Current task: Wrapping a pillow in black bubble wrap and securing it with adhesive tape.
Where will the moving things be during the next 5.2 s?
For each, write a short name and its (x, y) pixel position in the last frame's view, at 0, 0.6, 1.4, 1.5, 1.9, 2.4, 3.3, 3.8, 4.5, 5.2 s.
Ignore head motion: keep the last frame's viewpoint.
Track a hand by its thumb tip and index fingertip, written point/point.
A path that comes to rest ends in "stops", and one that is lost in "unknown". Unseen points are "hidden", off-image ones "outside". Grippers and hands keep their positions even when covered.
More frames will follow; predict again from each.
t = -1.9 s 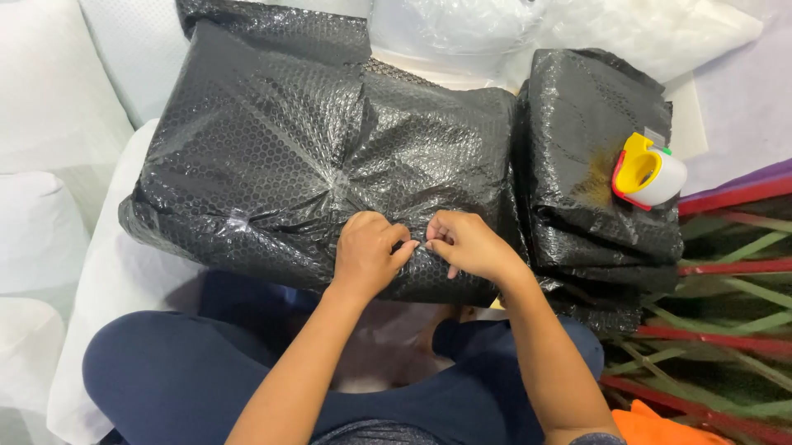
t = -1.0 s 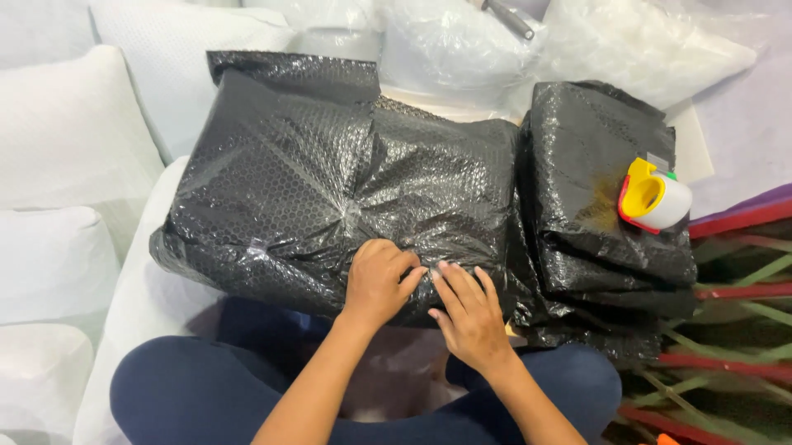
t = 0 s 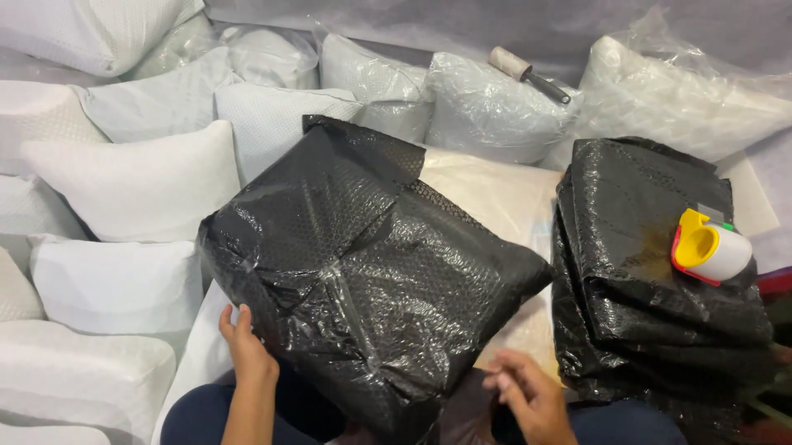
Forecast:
pillow wrapped in black bubble wrap: (365, 282) (364, 291) (376, 275) (379, 272) (388, 271) (373, 283) (407, 240) (391, 247) (395, 247) (402, 242)
left hand: (243, 312)/(231, 303) (233, 276)/(233, 277) (284, 215)/(289, 207) (299, 187)/(288, 174) (224, 295)/(203, 271) (289, 348)/(274, 335) (301, 261)/(263, 223) (364, 345)/(380, 307) (366, 326)/(362, 330) (255, 334)/(252, 295)
right hand: (502, 384)/(496, 356) (476, 321)/(479, 318) (444, 306)/(463, 292) (439, 310)/(465, 300) (490, 301)/(492, 305) (504, 208)/(525, 214) (495, 329)/(533, 295) (448, 345)/(458, 310) (440, 310)/(425, 285) (370, 378)/(373, 372)

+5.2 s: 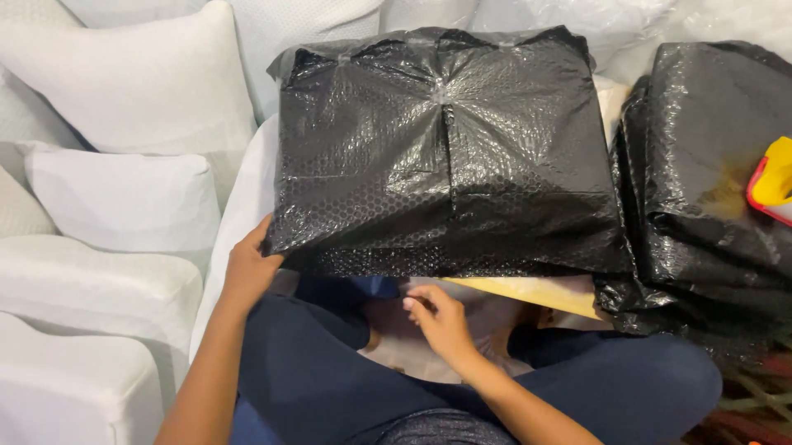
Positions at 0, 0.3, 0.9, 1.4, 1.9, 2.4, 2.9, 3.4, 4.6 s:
yellow tape dispenser with tape roll: (775, 183) (775, 183) (775, 183) (775, 183) (775, 183) (775, 183) (775, 183) (775, 183) outside
left hand: (283, 257)/(276, 215) (283, 269)/(280, 224) (271, 278)/(266, 225) (420, 275)/(436, 237) (432, 275)/(433, 258) (462, 253)/(465, 239) (465, 243)/(463, 241) (455, 233)/(458, 227) (476, 274)/(481, 259)
right hand: (407, 302)/(409, 297) (348, 249)/(348, 246) (342, 242)/(340, 241) (466, 265)/(477, 226) (480, 266)/(481, 251) (500, 247)/(500, 248) (541, 237)/(537, 241) (541, 227)/(548, 216) outside

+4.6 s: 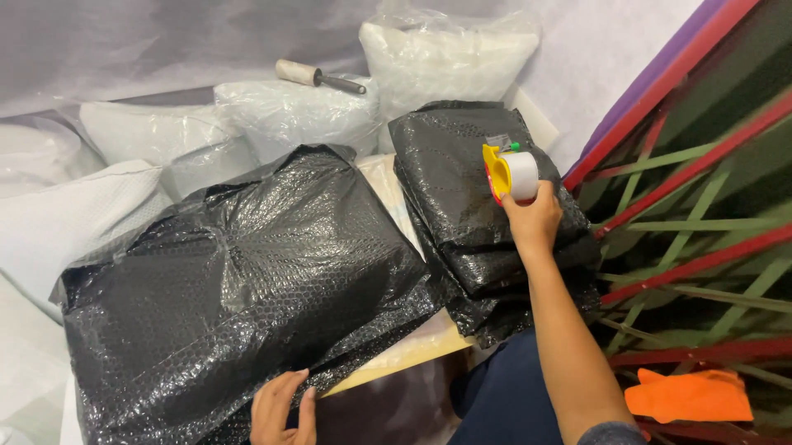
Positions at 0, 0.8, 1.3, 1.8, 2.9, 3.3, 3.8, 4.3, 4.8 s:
yellow tape dispenser with tape roll: (511, 172) outside outside outside outside outside outside outside (272, 433)
small strip of clear tape: hidden hidden hidden hidden hidden (322, 427) (324, 425) (327, 427) (330, 412)
left hand: (312, 394)/(307, 379) outside/(282, 412) outside/(309, 428) outside/(316, 428) outside/(320, 443) outside/(319, 444) outside/(320, 441) outside/(323, 444) (234, 415)/(253, 394)
right hand: (506, 198)/(530, 193) (329, 440)/(324, 404) (305, 442)/(314, 435) (320, 426)/(331, 424) (325, 422)/(323, 427) (324, 432)/(327, 430) (323, 431)/(324, 432) (331, 435)/(332, 438) (335, 400)/(337, 408)

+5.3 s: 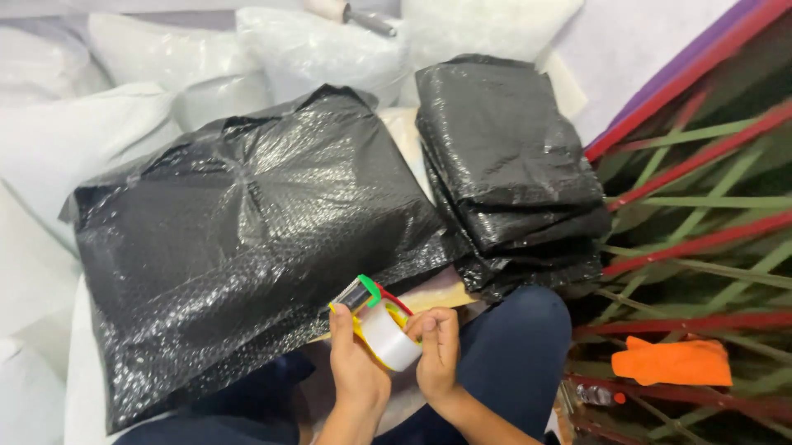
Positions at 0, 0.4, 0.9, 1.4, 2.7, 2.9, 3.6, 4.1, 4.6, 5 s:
pillow wrapped in black bubble wrap: (257, 247) (257, 247) (257, 247) (257, 247) (257, 247) (257, 247) (253, 221) (250, 226) (243, 232) (238, 227)
yellow tape dispenser with tape roll: (379, 324) (489, 226) (556, 151) (537, 138) stops
small strip of clear tape: hidden hidden hidden (417, 252) (322, 389) (320, 366) (330, 311) (321, 312) (319, 305) (312, 299)
left hand: (335, 311)/(356, 298) (312, 311)/(319, 280) (246, 369)/(241, 347) (315, 349)/(310, 327) (323, 381)/(293, 318) (310, 369)/(295, 343) (293, 346)/(282, 320) (285, 332)/(279, 331) (281, 326)/(279, 321) (287, 313)/(289, 291)
right hand: (429, 321)/(421, 323) (549, 230)/(542, 228) (608, 141)/(608, 148) (414, 246)/(417, 259) (331, 379)/(327, 382) (329, 366)/(330, 361) (330, 336)/(326, 321) (322, 334)/(324, 321) (320, 307)/(318, 312) (314, 302)/(313, 306)

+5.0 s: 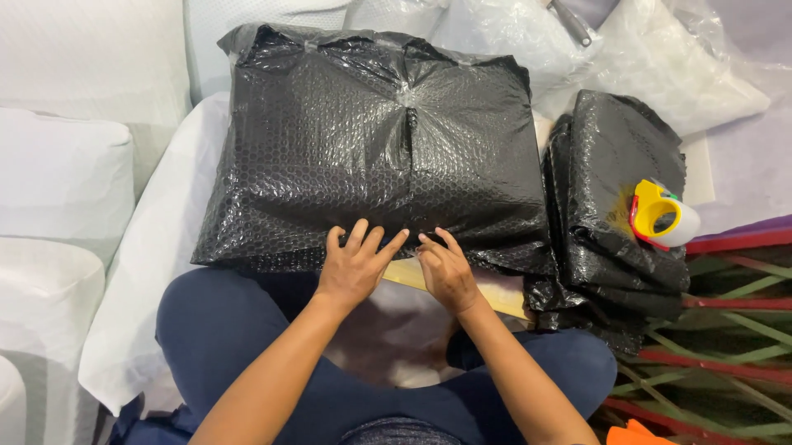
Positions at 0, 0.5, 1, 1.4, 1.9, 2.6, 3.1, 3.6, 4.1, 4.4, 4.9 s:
small strip of clear tape: (420, 247) (421, 246) (417, 240) (423, 232) (426, 228) (431, 225) (420, 235) (412, 237) (406, 233) stops
left hand: (389, 247)/(404, 230) (390, 244)/(399, 233) (392, 240)/(398, 233) (394, 232)/(394, 230) (388, 227)/(404, 226) (395, 224)/(395, 228) stops
right hand: (418, 251)/(419, 254) (420, 251)/(428, 250) (418, 239)/(428, 240) (417, 234)/(429, 230) (418, 228)/(433, 229) (419, 234)/(437, 231) (419, 237)/(422, 237) (416, 237)/(418, 235) (413, 232)/(415, 233) stops

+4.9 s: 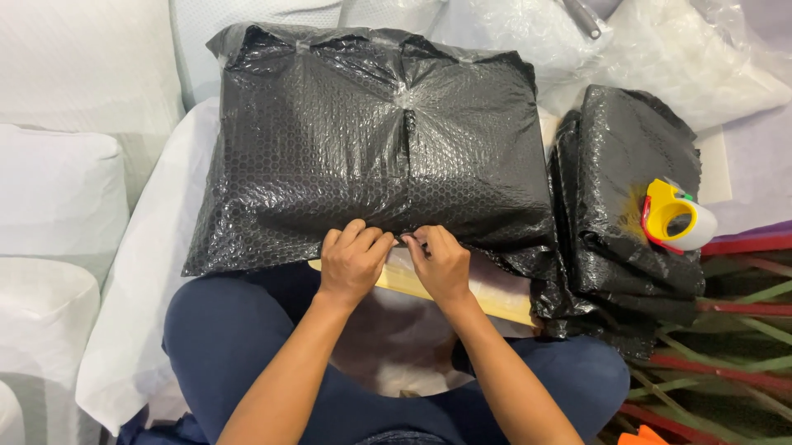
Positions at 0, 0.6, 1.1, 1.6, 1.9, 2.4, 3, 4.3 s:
pillow wrapped in black bubble wrap: (380, 150) (379, 149) (379, 149) (382, 149) (387, 151) (383, 152) (404, 152) (437, 159)
left hand: (390, 232)/(390, 237) (386, 236)/(398, 237) (384, 234)/(398, 233) (384, 233)/(398, 232) (386, 235)/(402, 231) (383, 237)/(402, 230) (386, 242)/(402, 234) (459, 269)/(459, 261)
right hand: (408, 235)/(416, 237) (406, 236)/(417, 238) (411, 238)/(436, 233) (426, 232)/(435, 239) (418, 235)/(437, 239) (429, 241)/(439, 246) (540, 270)/(535, 261) (544, 282)/(538, 283)

